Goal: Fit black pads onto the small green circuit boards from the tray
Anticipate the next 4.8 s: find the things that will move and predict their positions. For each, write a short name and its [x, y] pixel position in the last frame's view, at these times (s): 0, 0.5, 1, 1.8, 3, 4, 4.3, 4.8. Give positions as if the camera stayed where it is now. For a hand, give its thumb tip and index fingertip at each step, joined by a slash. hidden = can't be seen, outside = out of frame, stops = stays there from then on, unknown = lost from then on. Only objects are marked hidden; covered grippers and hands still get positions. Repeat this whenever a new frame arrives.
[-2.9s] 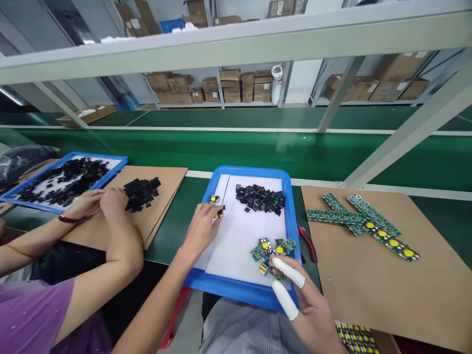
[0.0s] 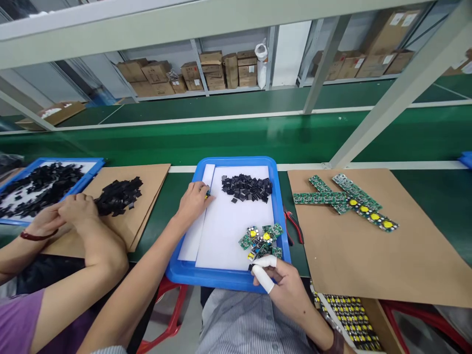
black square pad: [251, 267] [253, 263] [243, 255] [244, 259] [247, 264] [252, 267] stops
left hand: [211, 196]/[211, 190] [223, 211]/[222, 205] [242, 262]/[246, 257] [243, 264]/[248, 259] [244, 265]/[244, 268] [249, 275]/[252, 263] [246, 278]/[249, 263] [245, 276]/[249, 267]
right hand: [253, 267]/[252, 269] [255, 264]/[254, 259] [246, 259]/[247, 253] [254, 264]/[248, 261] [255, 272]/[251, 259] [258, 271]/[251, 264] [258, 277]/[252, 275] [258, 278]/[251, 275]

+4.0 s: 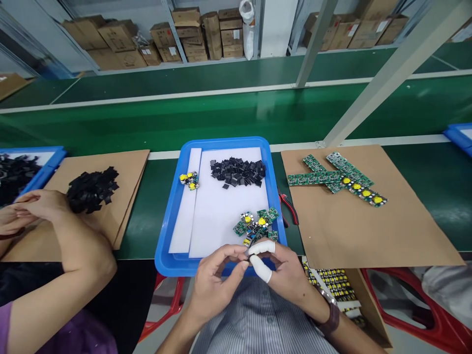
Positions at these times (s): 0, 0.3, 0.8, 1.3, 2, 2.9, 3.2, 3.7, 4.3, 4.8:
black square pad: [248, 257] [246, 260] [246, 257] [252, 264] [246, 261] [246, 263] [247, 263] [246, 260] [262, 252] [253, 248]
small green circuit board with yellow LED: [240, 228] [240, 228] [240, 228] [240, 228] [240, 228] [240, 228] [240, 228] [240, 228] [241, 226] [240, 248]
left hand: [245, 263]/[247, 252] [242, 267]/[245, 252] [241, 265]/[244, 257] [248, 273]/[252, 269] [247, 270]/[248, 270] [245, 271]/[247, 268] [245, 270]/[248, 270] [243, 267]/[244, 260] [239, 234]/[243, 215] [247, 251]/[243, 243]
right hand: [254, 258]/[247, 253] [254, 265]/[248, 265] [254, 266]/[247, 264] [257, 267]/[251, 258] [252, 261]/[245, 261] [248, 265]/[247, 264] [247, 265]/[245, 261] [249, 267]/[241, 254] [267, 253]/[264, 247] [257, 251]/[257, 245]

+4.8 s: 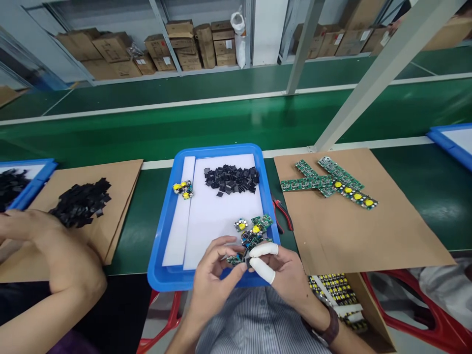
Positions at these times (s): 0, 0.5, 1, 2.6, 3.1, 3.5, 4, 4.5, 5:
black square pad: [248, 259] [247, 257] [246, 259] [233, 256] [235, 255] [237, 253] [240, 252] [237, 255] [242, 261]
small green circuit board with yellow LED: [235, 259] [241, 258] [242, 263] [229, 262] [231, 255] [232, 249] [236, 259] [232, 261] [236, 266]
left hand: [242, 262]/[238, 254] [245, 268]/[242, 247] [246, 268]/[248, 253] [235, 270]/[231, 256] unknown
right hand: [252, 262]/[251, 256] [253, 259]/[250, 253] [252, 261]/[250, 264] [234, 275]/[227, 265] unknown

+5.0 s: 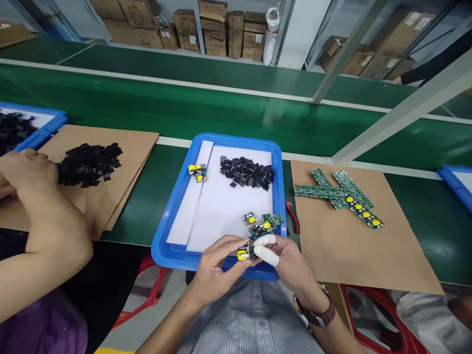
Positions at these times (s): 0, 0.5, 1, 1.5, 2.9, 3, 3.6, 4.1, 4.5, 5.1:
left hand: [247, 263]/[252, 242] [241, 260]/[246, 244] [246, 262]/[247, 244] [247, 264]/[250, 250] [248, 257]/[248, 239] [248, 257]/[247, 240] [246, 257]/[246, 243] [247, 257]/[248, 242] [246, 260]/[247, 247] [250, 252]/[252, 236]
right hand: [253, 255]/[255, 248] [250, 257]/[254, 247] [254, 254]/[257, 247] [253, 260]/[255, 252] [254, 260]/[253, 239] [252, 262]/[252, 239] [252, 259]/[246, 243] [253, 260]/[249, 245] [252, 262]/[245, 250] [258, 258]/[257, 242]

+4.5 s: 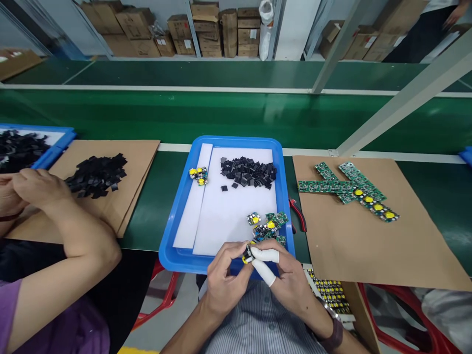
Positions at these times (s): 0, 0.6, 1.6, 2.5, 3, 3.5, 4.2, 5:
black square pad: [249, 252] [254, 244] [260, 251] hidden hidden hidden hidden hidden
small green circuit board with yellow LED: [248, 256] [251, 248] [259, 255] [194, 173] [197, 169] [201, 166] stops
black square pad: [224, 188] [224, 188] [224, 188] [224, 188] [224, 188] [237, 210] [264, 246] [295, 264]
small green circuit board with yellow LED: [271, 225] [271, 225] [271, 225] [271, 225] [271, 225] [271, 225] [271, 225] [266, 215]
left hand: [252, 261]/[251, 248] [254, 253]/[255, 238] [255, 261]/[264, 249] [194, 180]/[197, 167] [215, 176]/[218, 173] [235, 206]/[238, 205] [258, 254]/[262, 235] [270, 222]/[271, 205]
right hand: [257, 263]/[248, 252] [262, 259]/[260, 243] [269, 262]/[265, 254] [271, 259]/[263, 246] [275, 288]/[265, 275] [298, 298]/[287, 280] [269, 258]/[264, 249] [297, 268]/[299, 258]

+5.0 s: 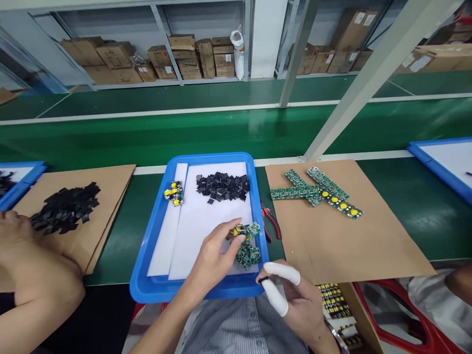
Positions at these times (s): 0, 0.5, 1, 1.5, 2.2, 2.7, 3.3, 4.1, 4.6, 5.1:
black square pad: [263, 280] [236, 278] [233, 269] [234, 270] [235, 269] [233, 266] [236, 264] [234, 264] [233, 274] [232, 275]
small green circuit board with yellow LED: [239, 232] [220, 268] [222, 270] [228, 276] [229, 275] [227, 278] [226, 280] [210, 260] [209, 256] [209, 256]
left hand: [242, 238]/[243, 221] [216, 276]/[221, 255] [219, 283]/[218, 272] [224, 287]/[221, 281] [230, 287]/[230, 269] [227, 288]/[228, 265] [227, 291]/[231, 265] [217, 265]/[219, 247] [229, 281]/[232, 280] [226, 281]/[229, 280]
right hand: [269, 284]/[266, 274] [242, 280]/[238, 279] [239, 274]/[236, 270] [234, 279]/[239, 273] [239, 278]/[241, 278] [236, 274]/[241, 264] [240, 266]/[234, 258] [240, 271]/[233, 261] [238, 281]/[231, 266] [240, 278]/[233, 271]

